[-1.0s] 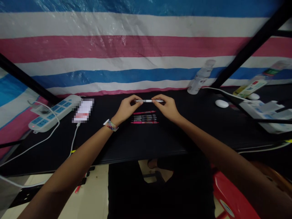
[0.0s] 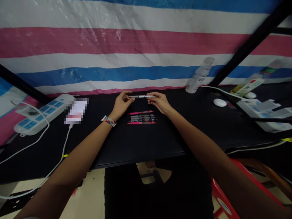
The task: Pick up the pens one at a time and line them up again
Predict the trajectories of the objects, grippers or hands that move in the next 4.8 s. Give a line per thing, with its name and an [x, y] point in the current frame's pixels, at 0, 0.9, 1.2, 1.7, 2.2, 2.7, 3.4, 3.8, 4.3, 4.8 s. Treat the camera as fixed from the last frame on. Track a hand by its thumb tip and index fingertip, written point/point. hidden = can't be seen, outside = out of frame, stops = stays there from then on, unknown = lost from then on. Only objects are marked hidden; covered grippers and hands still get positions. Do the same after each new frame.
white pen with grey grip: [141, 96] [143, 97] [141, 97] [141, 97] [142, 96] [145, 95] [149, 93] [150, 93] [149, 93] [141, 98]
left hand: [134, 96]/[133, 97] [132, 95]/[132, 97] [134, 99]/[132, 96] [133, 99]/[132, 96] [133, 95]/[131, 99] [130, 96]/[128, 94] [129, 94]/[128, 95] [128, 93]/[128, 96] [128, 93]/[128, 97] [131, 93]/[128, 107]
right hand: [146, 98]/[147, 95] [146, 98]/[147, 95] [146, 97]/[147, 95] [147, 97]/[146, 95] [147, 97]/[147, 95] [152, 95]/[151, 93] [158, 91]/[158, 92] [158, 91]/[158, 92] [157, 91]/[157, 93] [148, 98]/[147, 96]

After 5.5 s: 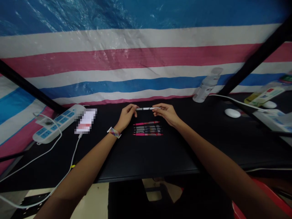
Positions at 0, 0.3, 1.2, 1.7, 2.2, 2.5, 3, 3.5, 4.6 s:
white pen with grey grip: [147, 109] [148, 109] [149, 109] [148, 107] [148, 107] [148, 107] [149, 106] [148, 106] [148, 117]
left hand: [138, 106]/[139, 108] [138, 106]/[139, 106] [141, 110]/[142, 112] [141, 110]/[141, 109] [141, 110]/[140, 108] [140, 110]/[140, 108] [141, 109]/[140, 108] [140, 109]/[140, 108] [142, 116]/[143, 118]
right hand: [153, 109]/[153, 107] [153, 110]/[153, 107] [153, 110]/[154, 107] [159, 104]/[155, 102] [160, 104]/[157, 100] [159, 104]/[157, 100] [161, 102]/[157, 100] [160, 103]/[157, 100] [155, 117]/[153, 117]

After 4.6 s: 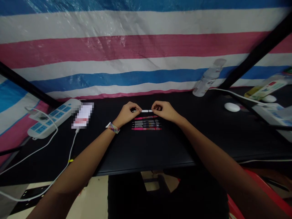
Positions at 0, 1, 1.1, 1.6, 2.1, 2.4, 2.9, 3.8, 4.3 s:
white pen with grey grip: [146, 111] [146, 117] [146, 116] [142, 117] stops
pink pen: [146, 129] [146, 129] [146, 129] [144, 129] [144, 130] [144, 131] [146, 117] [147, 105] [146, 102]
left hand: [140, 110]/[142, 112] [140, 116]/[140, 117] [141, 116]/[141, 117] [139, 114]/[141, 116] [139, 114]/[141, 116] [139, 114]/[141, 116] [137, 103]/[141, 111] [140, 104]/[140, 109] [141, 103]/[140, 103]
right hand: [154, 111]/[152, 111] [151, 115]/[150, 117] [151, 115]/[150, 117] [143, 128]/[144, 132] [142, 131]/[146, 130] [143, 132]/[146, 132] [148, 118]/[146, 119] [152, 105]/[152, 103] [153, 102]/[154, 100]

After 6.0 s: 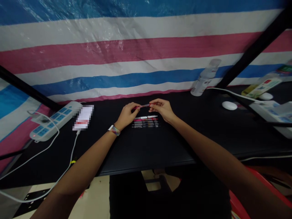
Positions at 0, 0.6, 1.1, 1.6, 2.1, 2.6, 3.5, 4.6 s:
pink pen: [145, 106] [145, 104] [145, 102] [146, 100] [147, 99] [146, 102] stops
left hand: [140, 107]/[142, 107] [140, 105]/[141, 109] [134, 106]/[133, 103] [134, 103]/[132, 101] [133, 102]/[130, 100] [135, 105]/[133, 102] [136, 105]/[135, 102] [136, 102]/[136, 103]
right hand: [148, 105]/[150, 103] [150, 103]/[152, 101] [154, 100]/[156, 99] [156, 99]/[158, 97] [158, 98]/[160, 96] [154, 102]/[155, 99] [151, 102]/[153, 101] [151, 103]/[152, 101]

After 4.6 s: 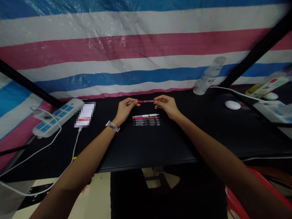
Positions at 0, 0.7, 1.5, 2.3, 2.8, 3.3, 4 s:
left hand: [138, 100]/[138, 101] [140, 102]/[137, 97] [140, 104]/[138, 94] [140, 104]/[140, 99] stops
right hand: [153, 102]/[154, 100] [152, 101]/[154, 100] [152, 102]/[154, 100] [152, 102]/[154, 100] [153, 102]/[154, 100] [158, 95]/[152, 97] [159, 97]/[156, 96]

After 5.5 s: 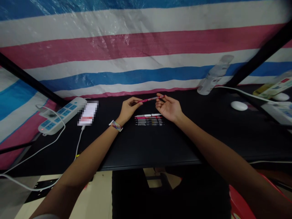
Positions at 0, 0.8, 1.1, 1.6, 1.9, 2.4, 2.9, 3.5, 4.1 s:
pink pen: [150, 99] [151, 99] [151, 99] [150, 99] [150, 99] [150, 99] [150, 99] [149, 105] [149, 113]
left hand: [143, 103]/[142, 101] [143, 104]/[143, 101] [144, 104]/[143, 101] [143, 103]/[142, 101] [143, 103]/[142, 101] [143, 103]/[142, 101] [143, 103]/[142, 101] [143, 105]/[144, 104] [144, 112]/[146, 114]
right hand: [163, 95]/[158, 95] [164, 93]/[160, 94] [163, 94]/[159, 94] [162, 94]/[159, 93] [162, 95]/[160, 93] [162, 95]/[159, 95] [162, 95]/[159, 95] [155, 104]/[154, 103] [155, 113]/[151, 114]

